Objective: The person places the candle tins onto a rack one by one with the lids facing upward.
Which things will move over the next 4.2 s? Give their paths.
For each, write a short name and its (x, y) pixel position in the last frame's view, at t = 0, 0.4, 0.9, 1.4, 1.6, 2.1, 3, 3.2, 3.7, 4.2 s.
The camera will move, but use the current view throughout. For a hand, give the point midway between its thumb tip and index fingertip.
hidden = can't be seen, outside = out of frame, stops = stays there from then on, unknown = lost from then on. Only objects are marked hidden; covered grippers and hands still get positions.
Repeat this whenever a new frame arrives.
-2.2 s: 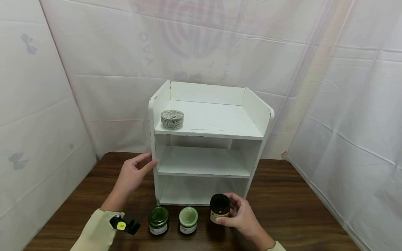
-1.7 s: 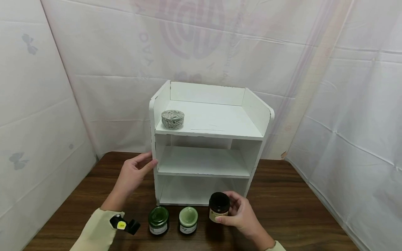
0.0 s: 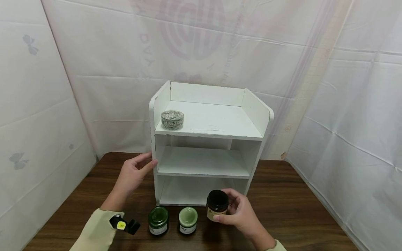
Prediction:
amber candle jar with black lid: (217, 205) (217, 204) (216, 201) (215, 199) (214, 198) (214, 197) (213, 195) (213, 193) (214, 190) (214, 188)

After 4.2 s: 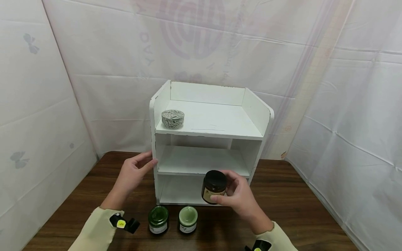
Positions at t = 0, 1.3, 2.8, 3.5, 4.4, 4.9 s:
amber candle jar with black lid: (214, 187) (214, 179) (213, 168) (210, 161) (208, 153) (207, 148)
right hand: (208, 186) (206, 178) (206, 167) (203, 160) (201, 152) (200, 147)

